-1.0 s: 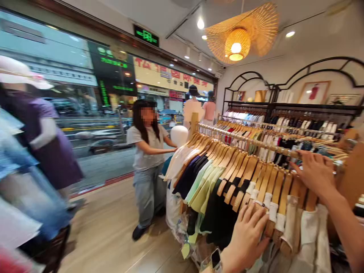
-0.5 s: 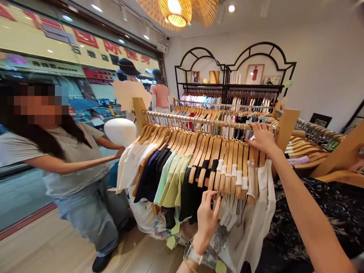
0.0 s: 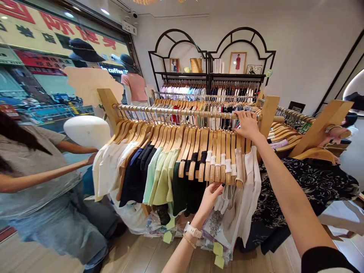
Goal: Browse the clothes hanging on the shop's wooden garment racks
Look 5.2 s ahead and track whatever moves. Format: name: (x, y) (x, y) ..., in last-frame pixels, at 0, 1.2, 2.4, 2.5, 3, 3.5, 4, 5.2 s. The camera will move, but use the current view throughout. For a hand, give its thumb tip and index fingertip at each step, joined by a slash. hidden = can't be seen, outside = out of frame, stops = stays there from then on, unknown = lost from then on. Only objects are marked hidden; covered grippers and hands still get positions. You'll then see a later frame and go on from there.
left hand: (224, 184)/(224, 181) (222, 180)/(222, 184) (222, 179)/(221, 183) (222, 179)/(221, 183) (229, 184)/(228, 180) (235, 188)/(233, 182) (233, 186)/(231, 185) (237, 191)/(235, 189)

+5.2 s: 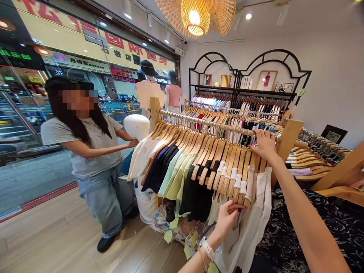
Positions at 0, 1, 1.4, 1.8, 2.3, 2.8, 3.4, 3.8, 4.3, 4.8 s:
left hand: (244, 209)/(242, 207) (247, 206)/(245, 205) (237, 197)/(242, 206) (236, 198)/(242, 208) (240, 201)/(239, 202) (240, 203)/(239, 217) (242, 182)/(245, 181) (244, 180)/(242, 180) (244, 175)/(243, 175) (244, 176)/(243, 176)

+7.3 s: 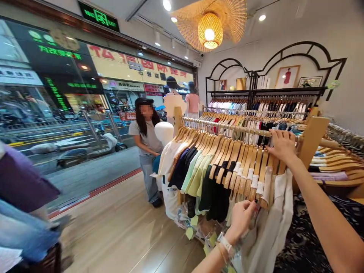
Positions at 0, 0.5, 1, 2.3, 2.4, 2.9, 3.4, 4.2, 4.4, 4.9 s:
left hand: (255, 200)/(256, 210) (256, 199)/(257, 204) (254, 196)/(256, 203) (257, 199)/(256, 206) (256, 199)/(257, 206) (254, 198)/(257, 204) (254, 199)/(255, 201) (255, 198)/(256, 205) (257, 199)/(258, 202) (255, 199)/(255, 201)
right hand: (267, 143)/(270, 130) (267, 143)/(270, 129) (266, 142)/(270, 129) (267, 143)/(270, 129) (267, 143)/(270, 129) (266, 142)/(269, 128) (267, 202)/(267, 190) (261, 206)/(271, 191) (262, 207)/(269, 192) (265, 206)/(270, 191)

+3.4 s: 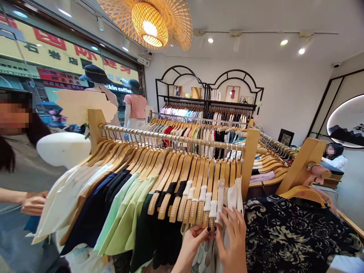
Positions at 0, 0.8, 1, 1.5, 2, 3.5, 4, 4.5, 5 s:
left hand: (209, 226)/(211, 225) (210, 226)/(212, 232) (211, 226)/(213, 227) (209, 227)/(210, 228) (215, 238)/(211, 227) (219, 220)/(215, 217) (218, 221)/(214, 218) (218, 225)/(212, 213) (217, 225)/(213, 217)
right hand: (222, 227)/(221, 212) (217, 234)/(225, 211) (218, 235)/(223, 213) (220, 232)/(224, 212) (221, 222)/(225, 204) (230, 211)/(223, 204) (228, 214)/(221, 205) (226, 215)/(221, 207) (224, 216)/(220, 209)

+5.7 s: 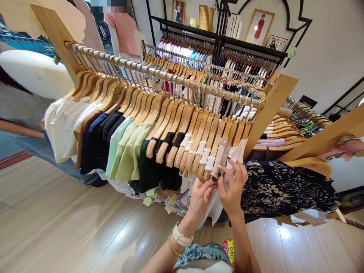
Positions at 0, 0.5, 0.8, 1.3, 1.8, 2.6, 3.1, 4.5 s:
left hand: (212, 179)/(209, 171) (212, 178)/(209, 168) (213, 179)/(209, 170) (213, 179)/(210, 170) (214, 179)/(210, 172) (212, 177)/(210, 174) (210, 178)/(209, 179) (214, 175)/(210, 175)
right hand: (222, 176)/(220, 168) (220, 177)/(216, 170) (223, 179)/(219, 171) (224, 180)/(219, 173) (224, 182)/(218, 175) (226, 184)/(219, 176) (223, 185)/(216, 177) (220, 172)/(218, 172)

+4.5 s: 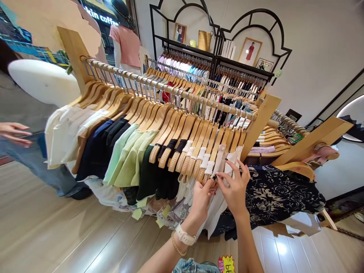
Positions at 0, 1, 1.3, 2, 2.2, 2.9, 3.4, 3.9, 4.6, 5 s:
left hand: (214, 177)/(210, 178) (214, 178)/(209, 181) (214, 178)/(208, 180) (198, 184)/(198, 192) (191, 184)/(193, 180) (196, 175)/(204, 160) (188, 176)/(195, 160) (190, 176)/(196, 160) (185, 173)/(192, 156) (186, 175)/(191, 158)
right hand: (220, 175)/(218, 175) (218, 176)/(214, 177) (218, 176)/(214, 180) (210, 183)/(215, 170) (211, 183)/(213, 169) (217, 182)/(216, 166) (217, 182)/(214, 168) (216, 183)/(216, 168) (190, 178)/(186, 175) (198, 162)/(195, 160)

